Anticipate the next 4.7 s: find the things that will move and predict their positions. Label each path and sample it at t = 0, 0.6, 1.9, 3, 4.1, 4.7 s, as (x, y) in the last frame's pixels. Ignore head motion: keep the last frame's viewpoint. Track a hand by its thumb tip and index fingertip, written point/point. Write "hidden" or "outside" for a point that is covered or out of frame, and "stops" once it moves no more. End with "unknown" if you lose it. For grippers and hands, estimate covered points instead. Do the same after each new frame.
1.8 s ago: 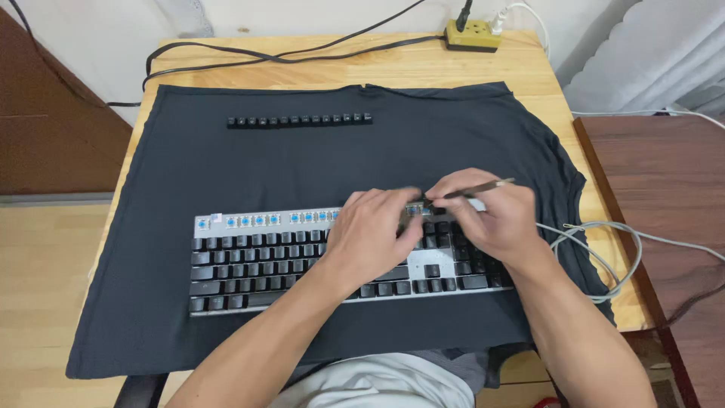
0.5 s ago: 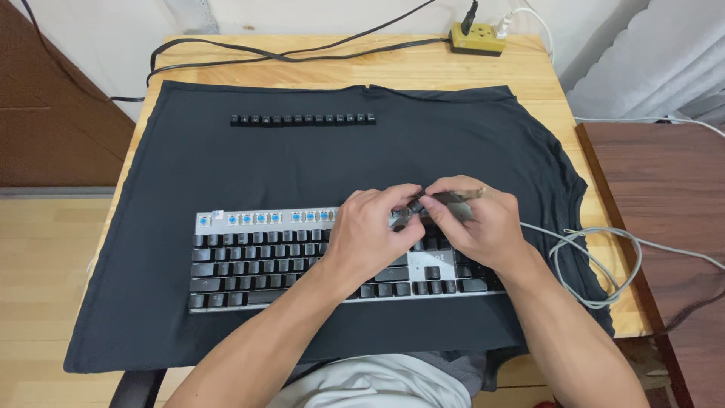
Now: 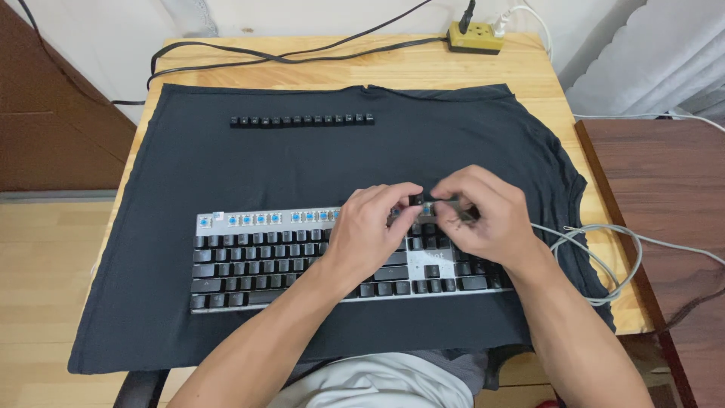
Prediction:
slim metal prying tool: (462, 209) (442, 207) (375, 110) (464, 162) (456, 193) (459, 193)
black keycap: (416, 199) (415, 199) (376, 116) stops
left hand: (412, 210)/(420, 192) (404, 211)/(414, 185) (412, 221)/(417, 213) (426, 233)/(441, 209) (424, 230)/(424, 219) (424, 230)/(424, 218)
right hand: (435, 200)/(435, 199) (424, 205)/(420, 197) (381, 122)/(380, 110) (445, 177)/(442, 174) (438, 198)/(440, 203) (441, 194)/(435, 198)

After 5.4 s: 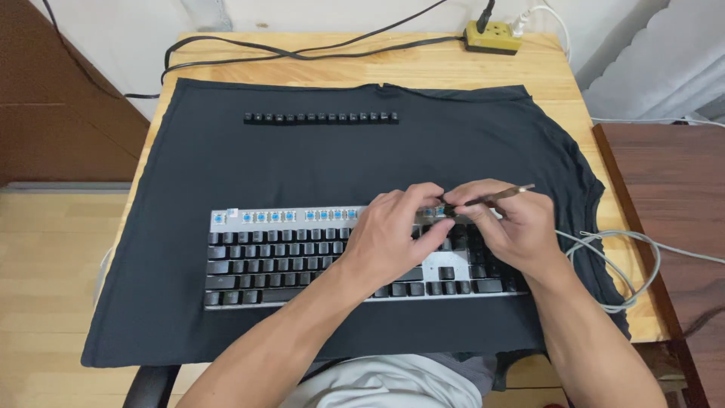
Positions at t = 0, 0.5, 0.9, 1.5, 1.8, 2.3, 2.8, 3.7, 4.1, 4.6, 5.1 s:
slim metal prying tool: (494, 196) (479, 201) (478, 197) (502, 222) (479, 232) (477, 222) (484, 191) (409, 105) (402, 108) (403, 111) (482, 123)
black keycap: (450, 210) (442, 213) (441, 216) (435, 211) (438, 207) (438, 203) (460, 181) (403, 118) stops
left hand: (448, 223)/(439, 191) (443, 224)/(439, 206) (448, 227)/(440, 208) (437, 221)/(442, 200) (431, 215)/(440, 197) (427, 210)/(434, 193) (438, 225)/(445, 220) (438, 233)/(437, 224) stops
right hand: (454, 200)/(456, 202) (447, 204)/(446, 203) (452, 201)/(449, 203) (479, 205)/(485, 226) (447, 208)/(445, 205) (442, 205)/(440, 196) (460, 189)/(459, 178) (410, 123)/(410, 112) (405, 123)/(404, 111) (399, 124)/(391, 107) (479, 152)/(479, 121)

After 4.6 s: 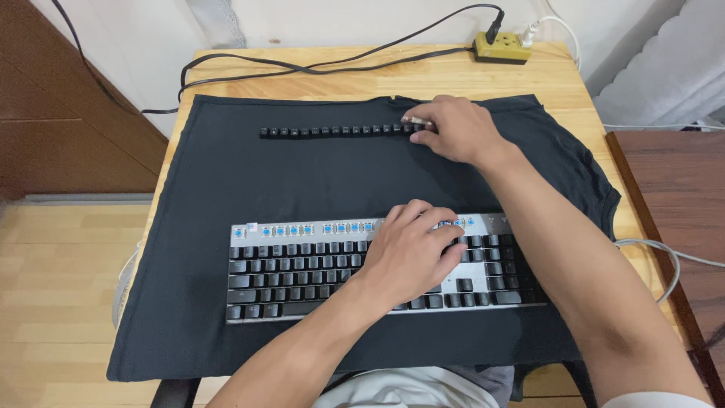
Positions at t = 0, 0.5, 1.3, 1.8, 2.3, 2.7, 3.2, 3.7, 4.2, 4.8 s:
slim metal prying tool: (419, 121) (501, 134) (599, 215) (581, 222) (577, 232) (564, 238) (572, 234) (579, 237) (583, 243) (565, 255)
black keycap: hidden (537, 238) (537, 238) (537, 238) hidden hidden hidden (528, 239) (534, 238) (552, 224)
left hand: (462, 245)/(459, 234) (463, 247)/(461, 234) (537, 256)/(531, 230) (538, 253)/(531, 232) (532, 254)/(525, 229) (532, 253)/(525, 230) (531, 255)/(525, 231) (532, 247)/(530, 224) (530, 243)/(539, 226) (529, 250)/(533, 222)
right hand: (415, 135)/(407, 118) (499, 163)/(498, 132) (581, 222)/(575, 219) (557, 229)/(564, 232) (543, 232)/(539, 233) (539, 233)/(537, 233) (544, 228)/(541, 232) (545, 232)/(541, 238) (546, 233)/(547, 236) (544, 237)/(548, 242)

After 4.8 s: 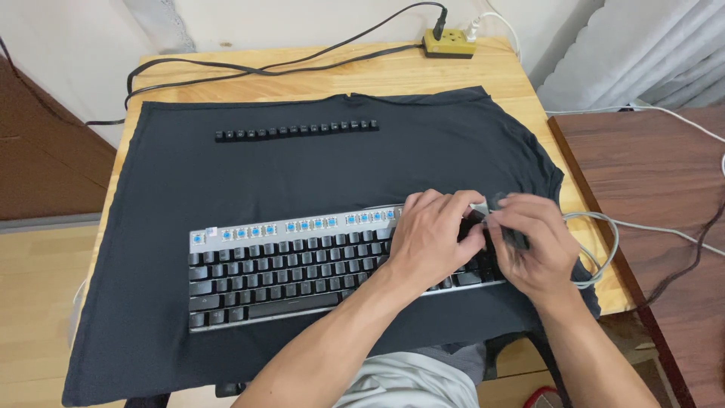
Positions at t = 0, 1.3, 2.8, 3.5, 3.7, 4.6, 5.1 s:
slim metal prying tool: (510, 230) (447, 115) (520, 186) (508, 214) (503, 210) (500, 214) (533, 213)
black keycap: (496, 202) (438, 126) (433, 131) stops
left hand: (480, 229)/(480, 202) (474, 225)/(475, 214) (474, 240)/(462, 216) stops
right hand: (490, 215)/(494, 219) (441, 132)/(438, 123) (497, 199)/(493, 197) (480, 215)/(476, 219) (478, 216)/(478, 218) (478, 213)/(478, 220) (498, 208)/(494, 215)

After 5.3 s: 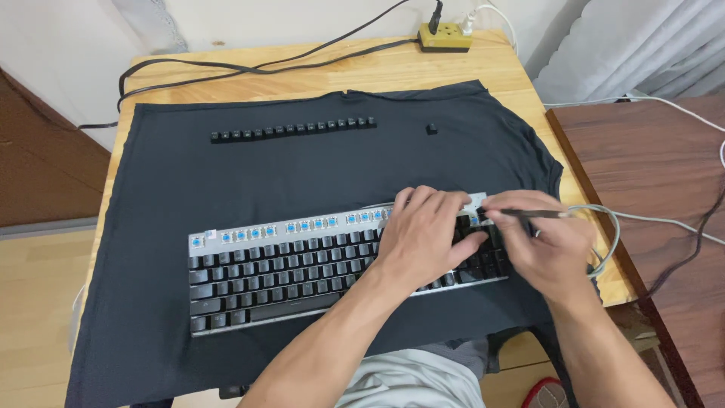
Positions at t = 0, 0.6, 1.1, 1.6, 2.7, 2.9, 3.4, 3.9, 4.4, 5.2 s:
slim metal prying tool: (528, 213) (510, 212) (508, 216) (505, 228) (432, 114) (430, 115) (463, 133) (510, 160) (495, 195) (484, 221)
black keycap: (463, 221) (468, 210) (466, 212) (463, 206) (426, 126) stops
left hand: (482, 237)/(466, 204) (469, 219)/(473, 203) (466, 223)/(467, 195) (458, 216)/(464, 197) (465, 227)/(465, 213) (464, 226)/(465, 212) (464, 227)/(465, 213) (452, 232)/(449, 214) stops
right hand: (496, 205)/(496, 218) (480, 206)/(478, 207) (481, 202)/(477, 209) (472, 211)/(470, 198) (423, 127)/(423, 120) (424, 130)/(424, 122) (435, 121)/(440, 98) (494, 175)/(482, 169) (470, 208)/(473, 203) (467, 214)/(467, 217)

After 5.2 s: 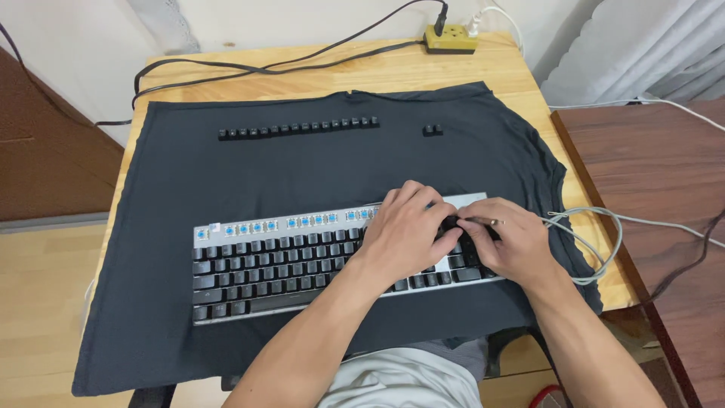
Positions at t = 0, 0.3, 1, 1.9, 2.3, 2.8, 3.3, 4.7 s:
slim metal prying tool: (479, 221) (479, 225) (488, 213) (500, 214) (488, 214) (498, 219) (489, 203) (420, 118)
black keycap: (452, 221) (452, 221) (452, 221) (454, 214) (451, 212) (445, 204) (447, 196) (413, 123)
left hand: (454, 231)/(450, 215) (455, 233)/(452, 216) (456, 231)/(450, 214) (453, 223)/(459, 207) (457, 223)/(457, 202) (446, 212)/(454, 201) (445, 199)/(454, 191) (444, 218)/(445, 198)
right hand: (463, 214)/(463, 217) (462, 213)/(461, 217) (470, 212)/(470, 217) (464, 208)/(466, 211) (463, 202)/(463, 202) (488, 202)/(473, 216) (449, 200)/(454, 186) (420, 133)/(420, 124)

